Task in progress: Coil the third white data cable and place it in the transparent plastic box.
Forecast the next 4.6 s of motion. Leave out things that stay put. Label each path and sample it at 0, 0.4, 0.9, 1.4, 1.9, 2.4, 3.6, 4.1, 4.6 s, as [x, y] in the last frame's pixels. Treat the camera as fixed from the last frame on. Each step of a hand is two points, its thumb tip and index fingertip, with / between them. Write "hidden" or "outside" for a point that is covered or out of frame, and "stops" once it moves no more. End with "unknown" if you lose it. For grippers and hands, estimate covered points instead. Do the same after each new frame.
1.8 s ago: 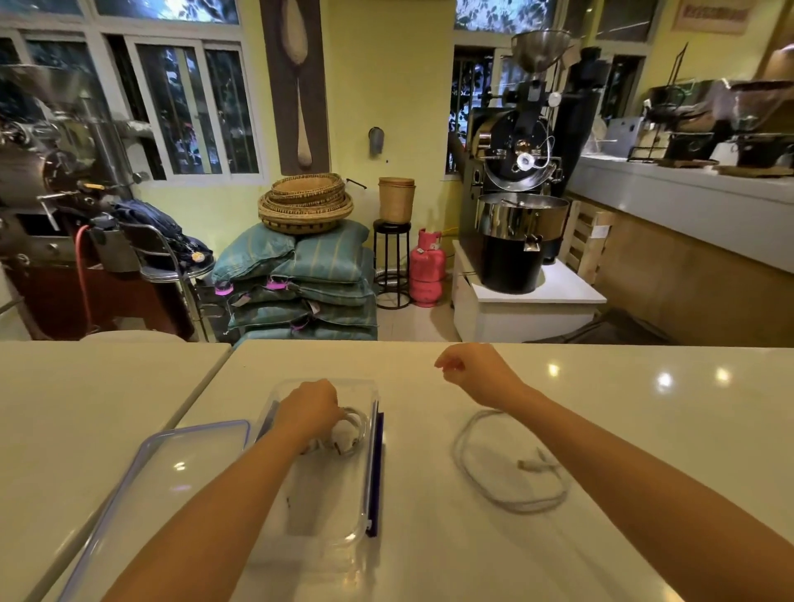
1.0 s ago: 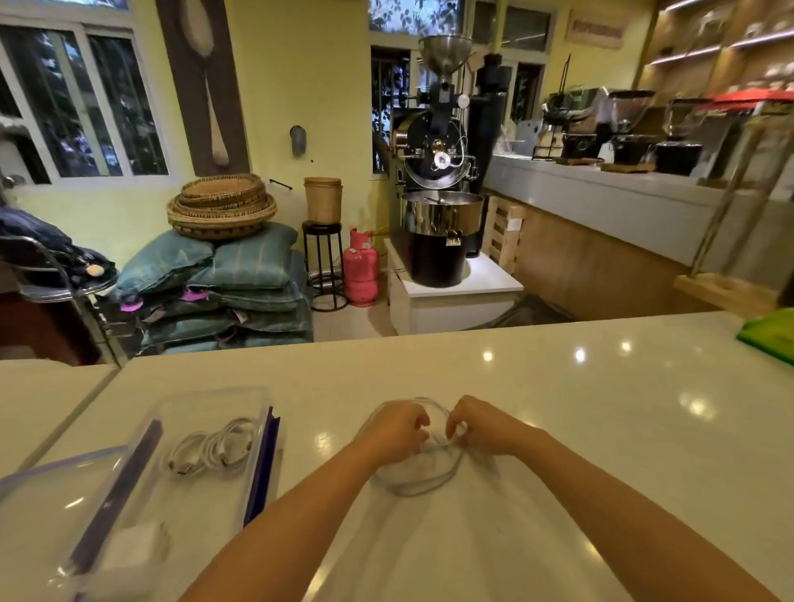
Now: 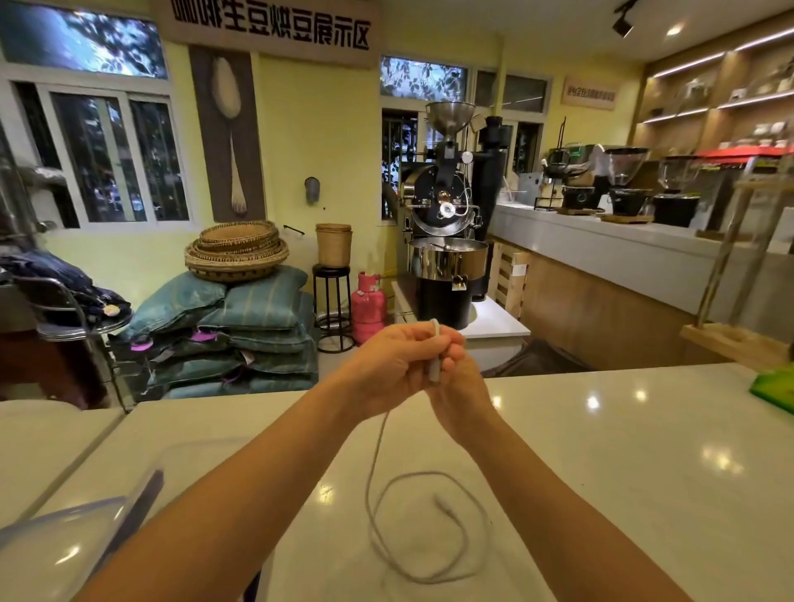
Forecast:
white data cable: [416, 496] [384, 484] [447, 393] [392, 414] [420, 428] [397, 371] [380, 350] [415, 387] [407, 356]
left hand: [449, 340]/[467, 345] [385, 275]/[400, 296] [388, 327]/[390, 357] [382, 294]/[394, 326] [369, 313]/[358, 330] [398, 382]/[392, 409] [381, 346]/[385, 345] [413, 401]/[404, 426] [400, 326]/[385, 351]
right hand: [454, 326]/[423, 326] [356, 393]/[332, 397] [400, 284]/[421, 275] [375, 313]/[375, 334] [362, 385]/[345, 391] [401, 351]/[392, 348] [390, 369]/[383, 372] [434, 371]/[425, 362] [379, 359]/[369, 361]

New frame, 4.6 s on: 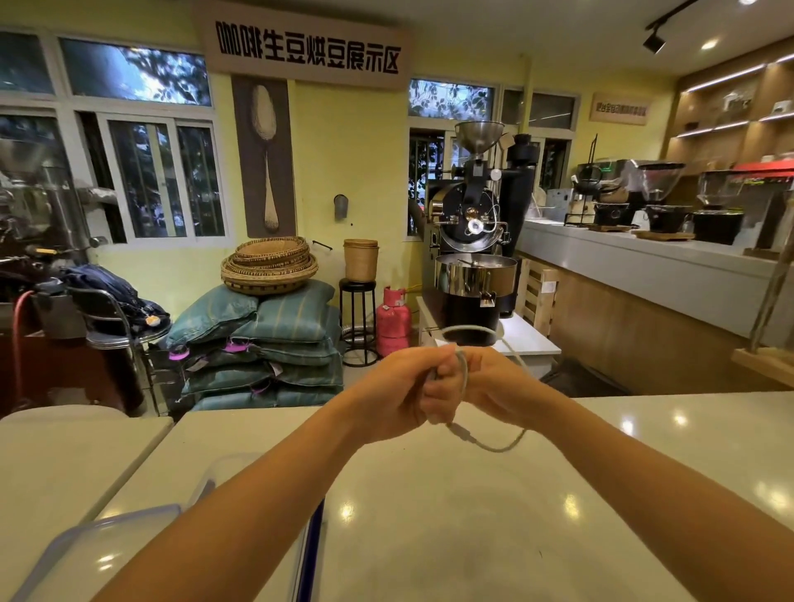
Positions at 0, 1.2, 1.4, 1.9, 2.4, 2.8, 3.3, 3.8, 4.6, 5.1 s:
white data cable: [469, 379] [436, 410] [427, 403] [468, 348] [445, 377] [439, 365] [406, 373] [435, 399] [435, 390] [444, 412]
left hand: [459, 348]/[447, 374] [455, 336]/[456, 351] [437, 330]/[436, 347] [444, 382]/[453, 427] [458, 363]/[460, 410] [458, 328]/[464, 375] [425, 337]/[426, 368] [449, 366]/[453, 412] [421, 351]/[428, 381] [429, 367]/[442, 398]
right hand: [432, 380]/[425, 381] [434, 433]/[430, 461] [450, 479]/[457, 484] [511, 229]/[498, 235] [454, 351]/[457, 357] [439, 391]/[431, 398] [414, 421]/[409, 427] [446, 358]/[447, 384] [458, 360]/[457, 380] [442, 367]/[426, 373]

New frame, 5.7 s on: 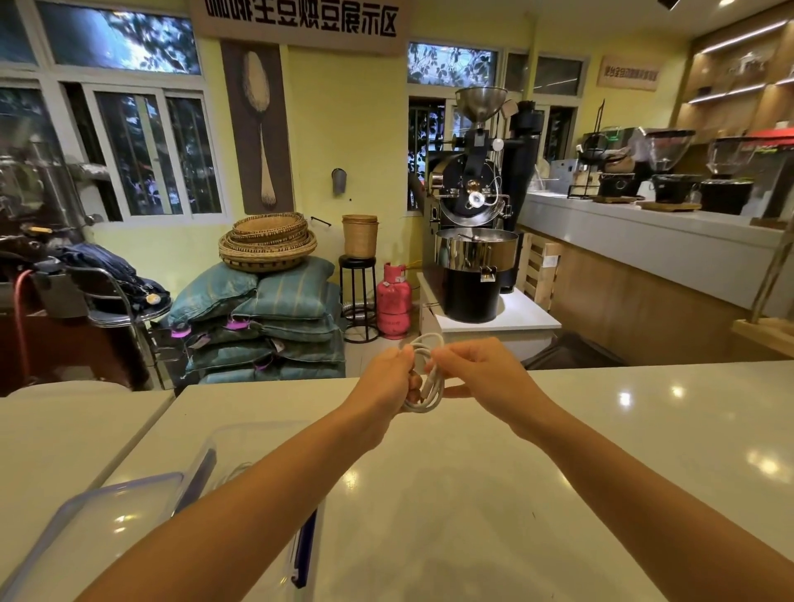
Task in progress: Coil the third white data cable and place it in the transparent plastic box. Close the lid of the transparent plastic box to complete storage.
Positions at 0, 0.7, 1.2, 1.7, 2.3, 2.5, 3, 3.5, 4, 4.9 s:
white data cable: [424, 375] [416, 377] [412, 377] [376, 385] [284, 418] [254, 447] [251, 526] [247, 557] [245, 560] [231, 562]
left hand: [409, 342]/[427, 363] [406, 340]/[418, 365] [408, 342]/[420, 364] [379, 348]/[374, 364] [290, 377]/[289, 387] [267, 406]/[268, 411] [259, 483]/[257, 487] [253, 509]/[253, 509] [253, 521]/[252, 521] [232, 508]/[239, 493]
right hand: [427, 347]/[417, 368] [423, 360]/[417, 368] [416, 370]/[409, 355] [384, 374]/[388, 350] [303, 411]/[304, 389] [277, 440]/[276, 417] [274, 495]/[279, 475] [273, 519]/[273, 516] [275, 511]/[269, 509] [261, 507]/[262, 493]

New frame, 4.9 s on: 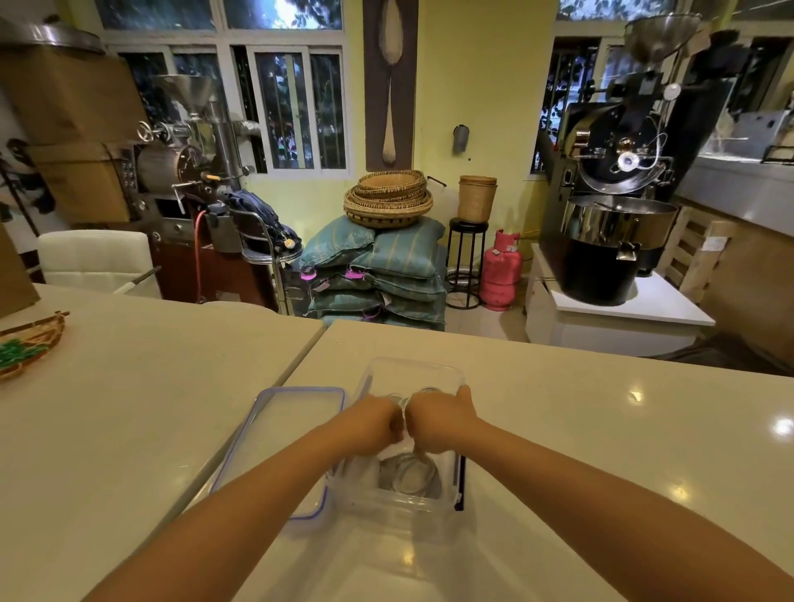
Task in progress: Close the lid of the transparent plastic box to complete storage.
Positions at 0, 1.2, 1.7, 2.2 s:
clear plastic lid with blue rim: [283, 447] [256, 442] [325, 381] [401, 420]
left hand: [397, 428]/[397, 417] [213, 424]/[209, 432] [286, 351]/[292, 349] [349, 390]/[353, 403]
right hand: [418, 433]/[416, 423] [286, 402]/[312, 387] [365, 342]/[376, 334] [436, 380]/[443, 372]

